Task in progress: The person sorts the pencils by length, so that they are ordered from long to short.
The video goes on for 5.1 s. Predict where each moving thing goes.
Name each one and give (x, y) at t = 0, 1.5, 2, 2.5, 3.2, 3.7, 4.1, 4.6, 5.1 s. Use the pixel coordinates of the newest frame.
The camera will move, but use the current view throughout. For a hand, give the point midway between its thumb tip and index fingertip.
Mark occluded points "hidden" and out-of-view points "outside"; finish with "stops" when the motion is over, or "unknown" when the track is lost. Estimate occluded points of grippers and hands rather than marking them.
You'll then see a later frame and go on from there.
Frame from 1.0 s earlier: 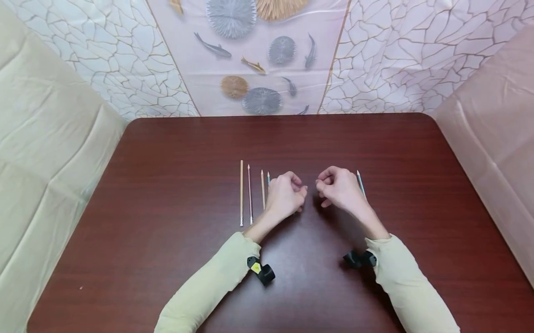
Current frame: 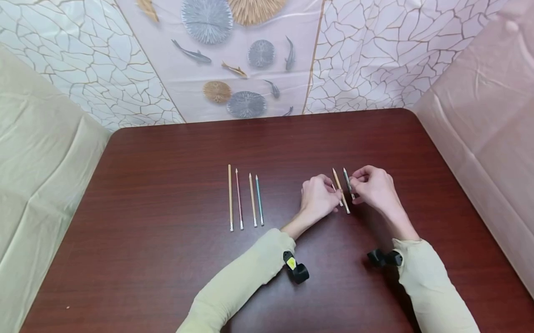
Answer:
short red pencil: (337, 193) (317, 194) (326, 182) stops
left hand: (340, 187) (350, 195) (351, 194) (350, 194) (348, 197) (348, 190) stops
right hand: (356, 179) (361, 186) stops

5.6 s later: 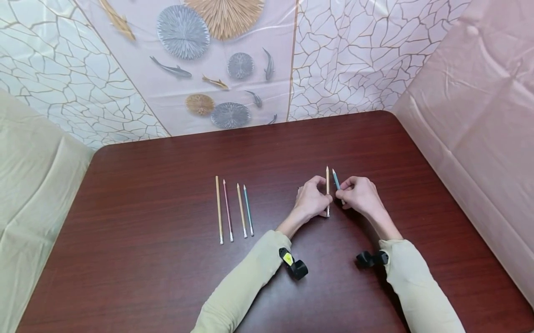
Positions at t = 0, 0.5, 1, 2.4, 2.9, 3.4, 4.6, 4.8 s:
yellow pencil: (328, 191) (324, 190) (312, 190) (283, 195) (279, 198) (273, 199) (264, 201) (262, 202)
short teal pencil: (338, 186) (336, 184) (328, 184) (301, 190) (296, 191) (289, 194) (279, 199) (278, 200)
left hand: (333, 190) (330, 190) (318, 190) (288, 195) (284, 198) (279, 199) (269, 200) (268, 201)
right hand: (344, 191) (343, 190) (334, 190) (308, 196) (303, 199) (297, 201) (287, 205) (285, 206)

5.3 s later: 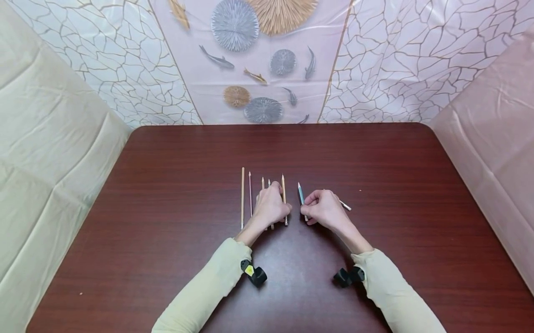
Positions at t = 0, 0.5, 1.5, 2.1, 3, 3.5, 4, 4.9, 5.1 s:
short teal pencil: (302, 200) (301, 200) (299, 203) (298, 204) (294, 205) (292, 205) stops
right hand: (309, 207) (308, 208) (307, 210) (305, 210) (301, 212) (299, 213) (296, 213) stops

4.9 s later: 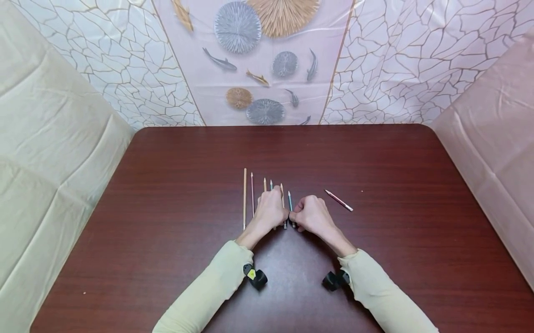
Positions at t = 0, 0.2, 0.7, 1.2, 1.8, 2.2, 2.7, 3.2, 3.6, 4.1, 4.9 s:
left hand: (289, 205) (290, 206) (289, 205) (293, 200) (289, 198) (281, 198) (272, 200) (264, 199) (258, 198) (255, 197) (253, 198)
right hand: (297, 216) (297, 216) (298, 215) (309, 206) (321, 203) (328, 201) (335, 200) (343, 198) (344, 196) (341, 196) (339, 198)

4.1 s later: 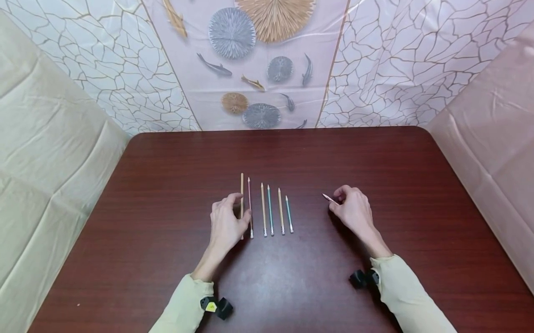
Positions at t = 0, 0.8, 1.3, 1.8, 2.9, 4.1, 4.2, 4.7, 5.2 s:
short red pencil: (334, 202) (331, 201) (329, 202) (328, 210) (317, 212) (307, 213) (306, 213) (303, 213) (300, 214)
right hand: (339, 199) (336, 201) (335, 204) (331, 207) (322, 209) (313, 209) (313, 209) (310, 209) (307, 209)

